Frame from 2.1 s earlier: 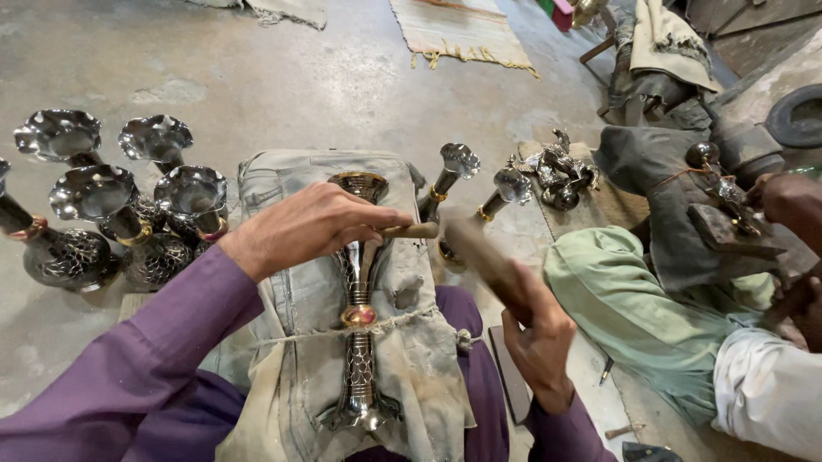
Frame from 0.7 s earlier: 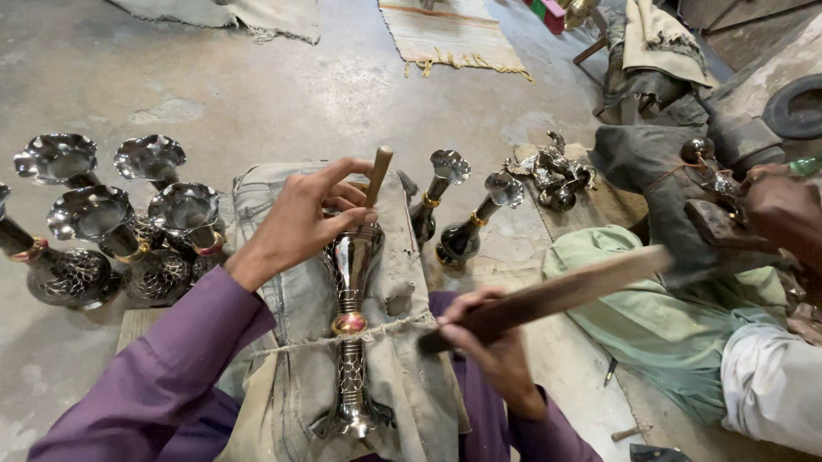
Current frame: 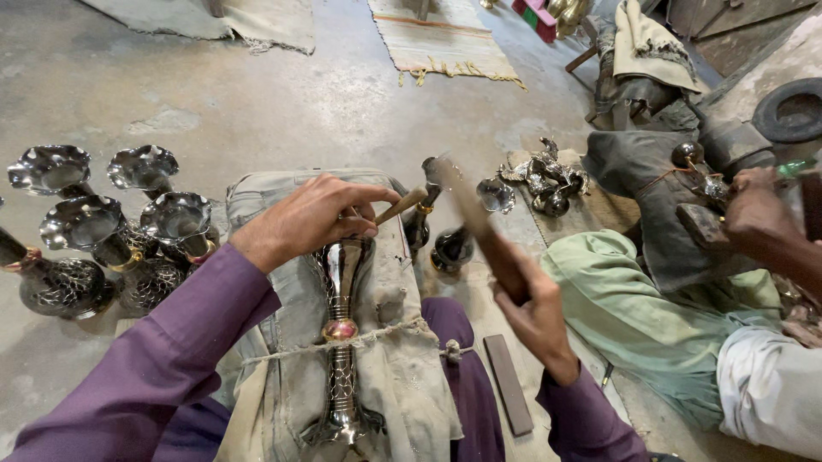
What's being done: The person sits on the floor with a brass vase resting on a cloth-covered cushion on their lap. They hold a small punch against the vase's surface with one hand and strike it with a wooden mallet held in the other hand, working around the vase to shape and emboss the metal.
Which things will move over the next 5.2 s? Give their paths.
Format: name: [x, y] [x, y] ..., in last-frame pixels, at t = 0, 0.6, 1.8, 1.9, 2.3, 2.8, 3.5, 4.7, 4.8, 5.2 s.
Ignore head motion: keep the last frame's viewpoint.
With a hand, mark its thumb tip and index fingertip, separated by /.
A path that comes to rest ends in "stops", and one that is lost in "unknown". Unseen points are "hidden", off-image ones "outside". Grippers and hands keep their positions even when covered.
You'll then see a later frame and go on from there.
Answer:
small metal punch: [397, 209] [363, 196] [306, 216] [295, 217] [297, 214] [311, 205] [389, 215] [324, 179] [319, 178] [305, 178]
flat wooden mallet stick: [488, 237] [479, 163] [442, 173] [428, 171] [424, 154] [446, 174] [515, 206] [437, 122] [431, 91] [399, 142]
left hand: [376, 230]/[399, 195] [360, 224]/[364, 187] [327, 235]/[304, 207] [320, 237]/[293, 208] [322, 237]/[290, 205] [330, 235]/[307, 201] [369, 238]/[393, 204] [324, 211]/[322, 170] [319, 209]/[315, 169] [307, 205]/[303, 168]
right hand: [491, 284]/[504, 235] [507, 226]/[501, 162] [465, 178]/[410, 142] [465, 182]/[404, 139] [460, 158]/[377, 115] [472, 184]/[419, 126] [498, 255]/[516, 209] [466, 179]/[458, 122] [456, 165]/[447, 101] [441, 149]/[392, 103]

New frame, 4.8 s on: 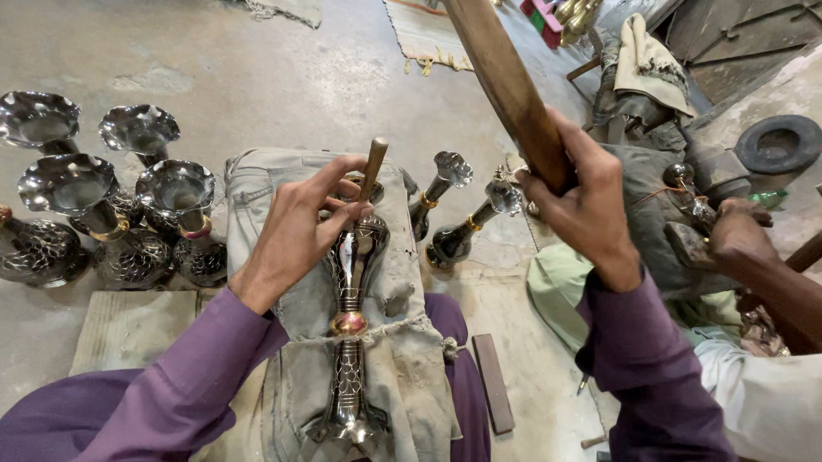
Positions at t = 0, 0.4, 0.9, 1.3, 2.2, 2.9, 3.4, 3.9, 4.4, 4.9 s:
small metal punch: [371, 172] [355, 170] [318, 182] [309, 184] [310, 175] [389, 171] [409, 187] [406, 206] [393, 186] [354, 161]
flat wooden mallet stick: [514, 92] [464, 142] [434, 118] [449, 129] [436, 95] [481, 149] [536, 178] [497, 217] [524, 169] [471, 107]
left hand: [367, 206]/[369, 161] [353, 200]/[354, 158] [340, 209]/[317, 174] [332, 209]/[304, 176] [335, 203]/[307, 166] [370, 201]/[389, 157] [385, 209]/[419, 174] [378, 224]/[407, 202] [375, 209]/[395, 172] [354, 193]/[355, 151]
right hand: [523, 173]/[534, 106] [507, 155]/[467, 100] [485, 125]/[429, 64] [477, 134]/[417, 93] [477, 107]/[408, 46] [528, 196]/[519, 131] [530, 221]/[560, 171] [502, 238]/[526, 199] [513, 215]/[524, 163] [502, 160]/[501, 97]

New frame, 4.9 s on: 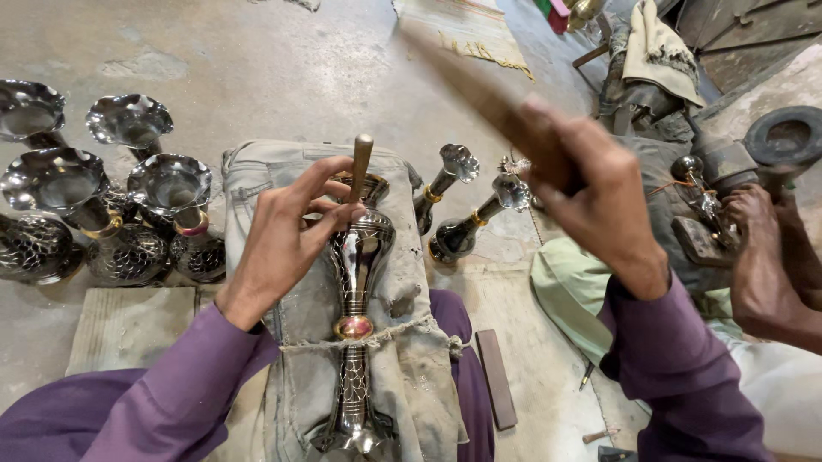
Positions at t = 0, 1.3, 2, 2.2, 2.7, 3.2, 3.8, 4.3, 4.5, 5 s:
small metal punch: [360, 171] [289, 194] [278, 187] [281, 186] [292, 185] [228, 219] [319, 360] [306, 308] [331, 218] [469, 230]
flat wooden mallet stick: [495, 109] [438, 100] [390, 59] [338, 22] [420, 62] [419, 172] outside [473, 400] [616, 390] [527, 307]
left hand: [360, 207]/[361, 159] [320, 217]/[286, 183] [315, 211]/[278, 181] [318, 208]/[279, 176] [320, 216]/[293, 172] [279, 245]/[231, 210] [355, 386]/[323, 349] [333, 344]/[305, 295] [352, 266]/[327, 207] [440, 252]/[468, 220]
right hand: [527, 169]/[531, 99] [448, 91]/[377, 46] [408, 57]/[339, 25] [412, 18]/outside [453, 58]/[366, 27] [507, 230]/[499, 181] outside/[424, 443] [465, 448]/[481, 405] [510, 409]/[540, 393] [499, 369]/[512, 349]

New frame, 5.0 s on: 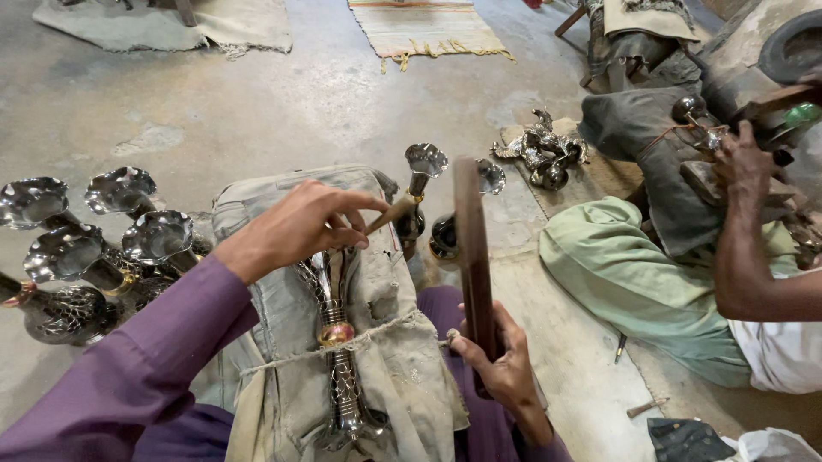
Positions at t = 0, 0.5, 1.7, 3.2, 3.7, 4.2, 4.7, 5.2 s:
small metal punch: [389, 216] [401, 245] [389, 236] [347, 211] [321, 202] [287, 215] [314, 205] [374, 224]
flat wooden mallet stick: [474, 276] [492, 262] [472, 276] [438, 184] [383, 167] [340, 174] [378, 170] [432, 259]
left hand: [365, 240]/[388, 207] [366, 251]/[401, 236] [355, 247]/[390, 228] [333, 243]/[344, 198] [318, 233]/[313, 195] [307, 237]/[284, 199] [319, 235]/[310, 195] [352, 251]/[373, 214]
right hand: [455, 338]/[466, 318] [449, 307]/[463, 300] [451, 315]/[463, 305] [460, 253]/[479, 211] [470, 219]/[434, 157] [426, 187]/[380, 143] [470, 210]/[441, 163] [445, 292]/[448, 257]

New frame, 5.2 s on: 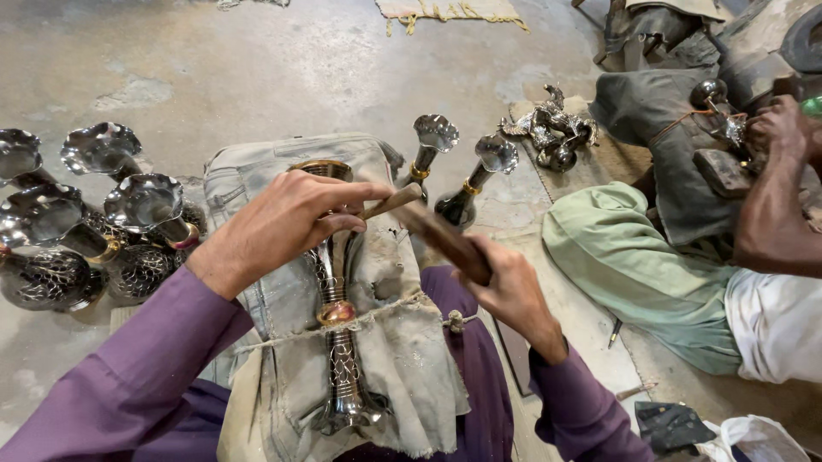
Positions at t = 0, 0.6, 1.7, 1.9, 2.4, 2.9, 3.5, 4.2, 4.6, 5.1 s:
small metal punch: [390, 203] [393, 215] [387, 242] [383, 238] [358, 207] [339, 203] [293, 198] [297, 205] [340, 208] [351, 213]
flat wooden mallet stick: [444, 241] [518, 224] [463, 254] [460, 252] [503, 196] [436, 194] [373, 139] [400, 170] [422, 205] [430, 197]
left hand: [366, 231]/[390, 192] [365, 236]/[394, 205] [349, 244]/[390, 226] [347, 247]/[385, 224] [332, 236]/[356, 198] [322, 231]/[333, 183] [301, 225]/[284, 183] [304, 230]/[285, 188] [327, 237]/[333, 188] [333, 241]/[345, 197]
right hand: [456, 277]/[461, 240] [470, 265]/[490, 258] [464, 284]/[478, 270] [468, 285]/[486, 269] [488, 266]/[523, 223] [503, 235]/[486, 179] [466, 169]/[424, 107] [495, 193]/[437, 134] [483, 246]/[456, 191] [491, 238]/[483, 188]

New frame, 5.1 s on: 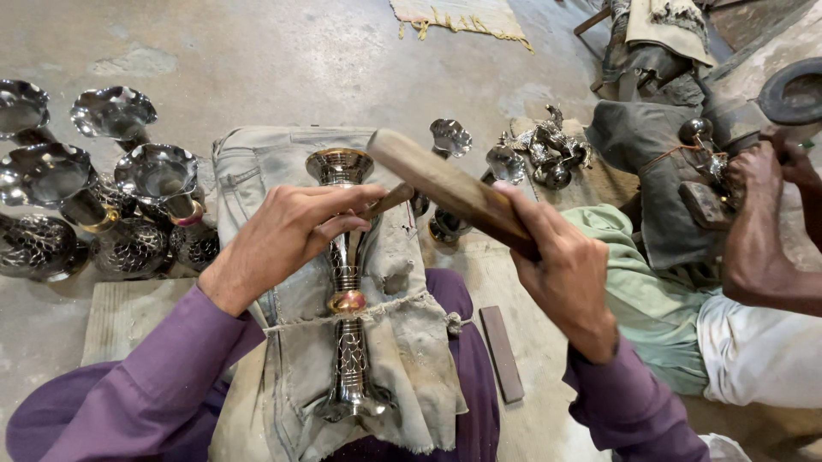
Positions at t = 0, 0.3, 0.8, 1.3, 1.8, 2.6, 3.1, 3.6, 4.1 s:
small metal punch: [388, 201] [394, 220] [390, 228] [359, 207] [334, 194] [305, 190] [349, 198] [367, 212] [370, 222]
flat wooden mallet stick: [460, 195] [495, 229] [518, 254] [532, 145] [444, 141] [396, 128] [452, 197] [456, 198] [461, 212]
left hand: [367, 227]/[384, 185] [363, 232]/[396, 213] [356, 234]/[387, 217] [341, 228]/[355, 188] [328, 223]/[329, 180] [326, 218]/[312, 177] [336, 224]/[340, 179] [352, 235]/[366, 193] [351, 239]/[374, 204]
right hand: [514, 241]/[515, 190] [502, 252]/[516, 218] [494, 262]/[513, 230] [528, 220]/[554, 164] [509, 182]/[481, 134] [477, 153]/[430, 120] [505, 223]/[462, 166] [519, 222]/[499, 173] [512, 231]/[494, 183]

